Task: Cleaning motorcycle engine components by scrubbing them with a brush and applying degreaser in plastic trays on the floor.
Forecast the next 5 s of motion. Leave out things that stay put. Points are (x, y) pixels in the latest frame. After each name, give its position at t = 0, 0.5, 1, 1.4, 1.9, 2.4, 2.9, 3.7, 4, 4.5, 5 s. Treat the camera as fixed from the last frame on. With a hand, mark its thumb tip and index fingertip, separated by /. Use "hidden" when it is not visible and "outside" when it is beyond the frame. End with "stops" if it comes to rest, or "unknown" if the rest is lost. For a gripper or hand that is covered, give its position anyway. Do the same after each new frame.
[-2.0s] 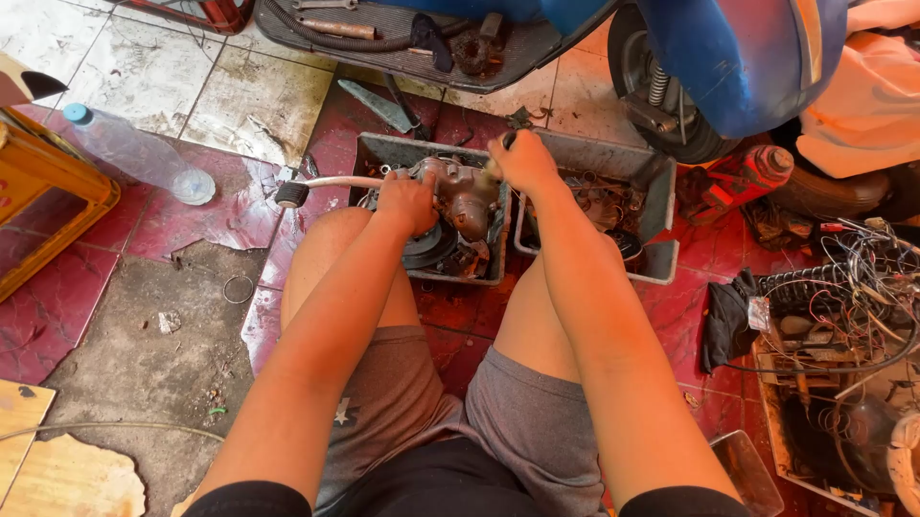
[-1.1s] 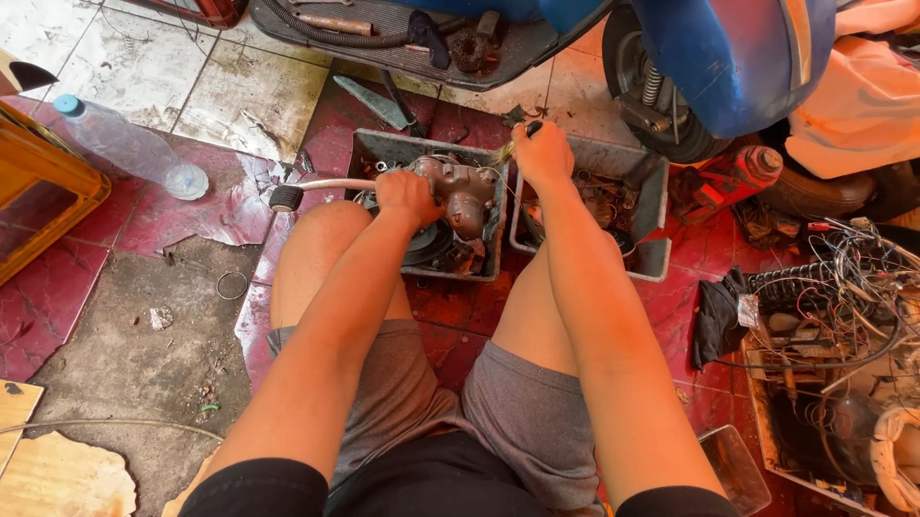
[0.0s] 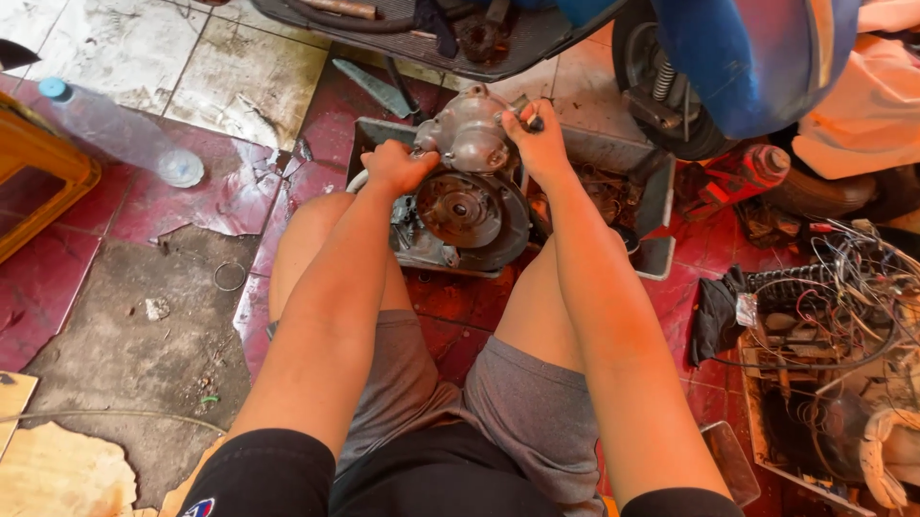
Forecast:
metal engine crankcase with hose: (460, 172) (414, 174) (396, 188) (403, 197) (411, 194) (417, 196) (416, 191) (401, 187) (404, 188) stops
small paintbrush with yellow band: (526, 115) (477, 113) (444, 133) (441, 132) (477, 124) (485, 136) (490, 144) (472, 158) (479, 172) (485, 159) (464, 162)
left hand: (434, 156)/(411, 172) (388, 173)/(363, 188) (378, 202)/(338, 182) (406, 155)/(405, 132) (417, 133)/(400, 150) (415, 123)/(409, 145) (408, 117)/(402, 139) (384, 113)/(382, 129) (389, 110)/(385, 133) (402, 113)/(393, 138) (400, 114)/(394, 138)
right hand: (507, 115)/(526, 122) (442, 134)/(467, 128) (430, 176)/(441, 148) (433, 179)/(436, 156) (477, 106)/(467, 119) (506, 124)/(492, 126) (503, 134)/(491, 138) (482, 146)/(471, 152) (480, 163)/(472, 170) (491, 146)/(481, 156) (478, 149)/(464, 157)

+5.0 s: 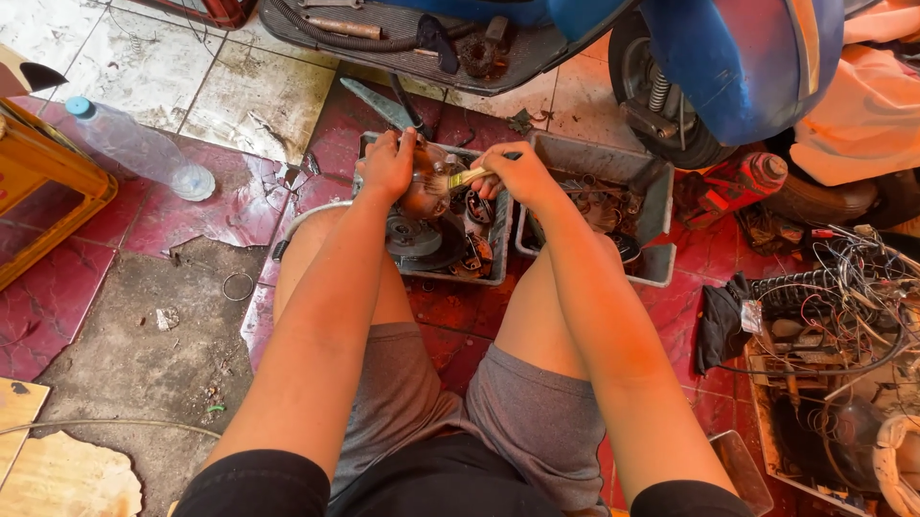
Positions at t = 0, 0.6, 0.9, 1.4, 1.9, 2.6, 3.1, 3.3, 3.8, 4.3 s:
metal engine crankcase with hose: (420, 203) (413, 202) (399, 202) (404, 202) (406, 202) (420, 199) (427, 203) stops
small paintbrush with yellow band: (473, 174) (470, 184) (464, 177) (465, 192) (473, 191) (485, 130) (482, 148) (482, 143) (488, 152) (489, 155)
left hand: (411, 128)/(405, 152) (397, 124)/(394, 148) (373, 124)/(374, 147) (379, 124)/(379, 145) (382, 126)/(381, 147) (409, 128)/(402, 149) (420, 131)/(411, 133) (423, 132)/(414, 134) (424, 138)/(424, 148) (424, 139)/(423, 152)
right hand: (487, 162)/(473, 169) (476, 175)/(470, 182) (469, 173)/(462, 177) (471, 186)/(464, 197) (470, 186)/(462, 196) (507, 133)/(488, 121) (485, 141)/(479, 141) (493, 132)/(486, 131) (497, 140)/(489, 142) (498, 139)/(490, 142)

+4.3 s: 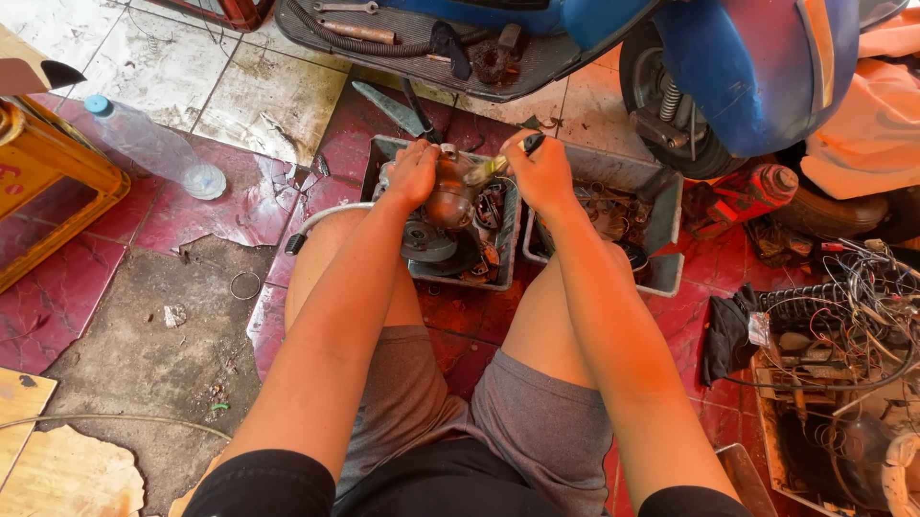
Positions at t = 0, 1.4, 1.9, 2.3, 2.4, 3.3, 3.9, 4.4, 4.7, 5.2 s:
metal engine crankcase with hose: (441, 208) (437, 206) (425, 207) stops
small paintbrush with yellow band: (502, 162) (505, 171) (494, 171) (461, 179) (465, 180) (476, 177) (449, 184) (465, 185) (452, 196) (464, 180)
left hand: (436, 144)/(435, 157) (431, 142)/(431, 153) (409, 134)/(404, 141) (421, 141)/(417, 158) stops
right hand: (511, 147)/(502, 149) (507, 158)/(501, 166) (500, 158)/(492, 168) (467, 167)/(461, 174) (471, 172)/(464, 178) (475, 165)/(466, 174) (440, 174)/(434, 185) (460, 171)/(459, 192) (452, 190)/(448, 202) (468, 170)/(459, 183)

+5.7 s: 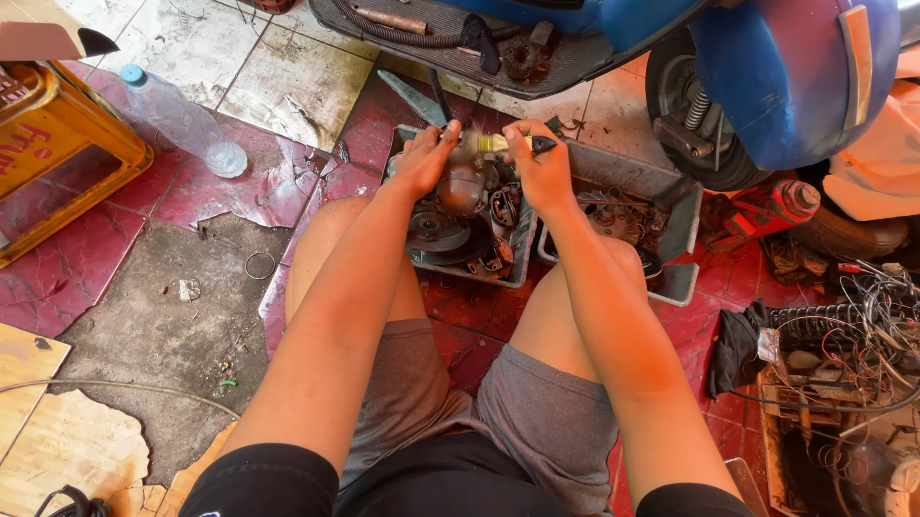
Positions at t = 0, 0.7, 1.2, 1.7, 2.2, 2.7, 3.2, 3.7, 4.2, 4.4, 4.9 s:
small paintbrush with yellow band: (506, 144) (434, 159) (429, 150) (425, 156) (419, 158) (420, 150) (423, 163) stops
crumpled whitish plastic bottle with blue cap: hidden hidden (575, 330) (582, 330) (577, 338) (550, 315) (634, 243) (613, 205) (629, 196) (558, 211) (555, 198)
left hand: (455, 121)/(443, 137) (439, 134)/(435, 145) (436, 137)/(430, 136) (430, 142)/(431, 147) (427, 143)/(425, 143) (423, 135)/(421, 137) (424, 147)/(421, 163) (435, 147)/(432, 165) (439, 146)/(434, 169) (437, 143)/(434, 166) (437, 136)/(428, 157)
right hand: (513, 132)/(504, 134) (473, 199)/(452, 152) (558, 275)/(582, 261) (579, 325)/(613, 326) (573, 332)/(572, 325) (551, 328)/(545, 320) (631, 226)/(643, 226) (585, 188)/(610, 194) (587, 164)/(624, 180) (539, 207)/(547, 206) (528, 186)/(540, 185)

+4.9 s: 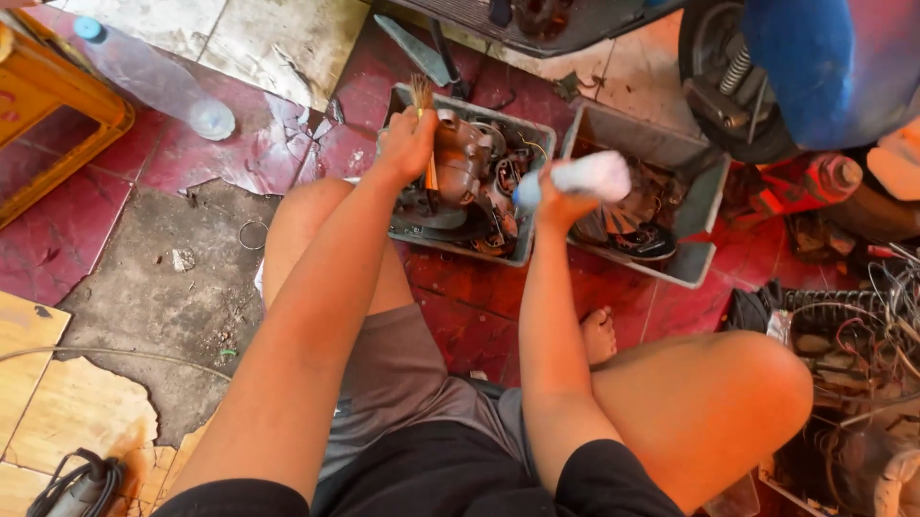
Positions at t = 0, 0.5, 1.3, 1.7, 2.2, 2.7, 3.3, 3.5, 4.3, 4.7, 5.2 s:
metal engine crankcase with hose: (448, 175) (456, 181) (459, 200) (460, 199) (457, 200) (456, 197) (446, 201) (449, 201) (449, 194) stops
small paintbrush with yellow band: (427, 135) (440, 143) (458, 158) (459, 158) (460, 156) (458, 151) (456, 151) (459, 152) (456, 141) (459, 134) (459, 127)
crumpled whitish plastic bottle with blue cap: (572, 181) (582, 177) (577, 160) (582, 164) (567, 163) (547, 150) (496, 165) (508, 176) (502, 125) (504, 129) (546, 150)
left hand: (440, 107)/(429, 129) (452, 121)/(446, 144) (475, 142)/(470, 153) (476, 145)/(468, 153) (475, 140)/(470, 150) (470, 144)/(472, 145) (464, 145)/(460, 135) (468, 146)/(465, 137) (469, 133)/(473, 137) (470, 125)/(468, 131) (471, 120)/(470, 133)
right hand: (542, 164)/(555, 164) (558, 160)/(576, 160) (544, 144)/(566, 160) (550, 155)/(575, 164) (536, 157)/(562, 154) (538, 123)/(627, 95) (520, 117)/(553, 112) (550, 136)/(614, 85) (520, 71)/(547, 78) (549, 162)/(512, 58) (577, 148)/(580, 128)

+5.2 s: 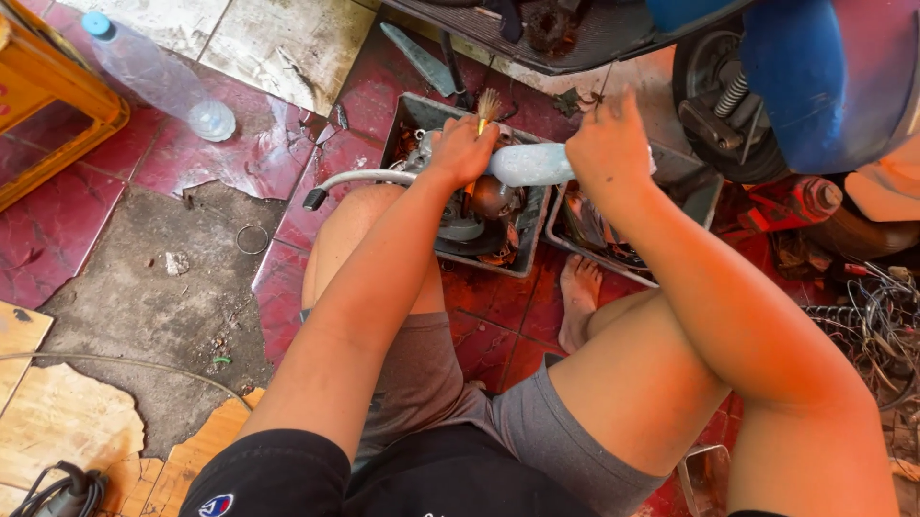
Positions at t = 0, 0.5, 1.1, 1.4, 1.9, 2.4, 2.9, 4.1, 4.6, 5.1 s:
crumpled whitish plastic bottle with blue cap: (568, 162) (556, 163) (589, 160) (599, 145) (601, 142) (595, 121) (601, 139) (609, 124) (606, 146) (612, 131)
left hand: (494, 129)/(489, 142) (495, 122)/(488, 123) (491, 122)/(485, 121) (491, 128)/(478, 118) (489, 129)/(481, 123) (491, 128)/(484, 122) (491, 130)/(489, 130) (493, 131)/(491, 130) (495, 134)/(495, 133) (494, 132)/(486, 123)
right hand: (595, 161)/(599, 142) (570, 178)/(578, 145) (599, 164)/(590, 140) (604, 151)/(604, 131) (604, 145)/(607, 130) (603, 139)/(601, 112) (599, 150)/(601, 125) (611, 142)/(606, 103) (610, 158)/(614, 136) (620, 143)/(623, 115)

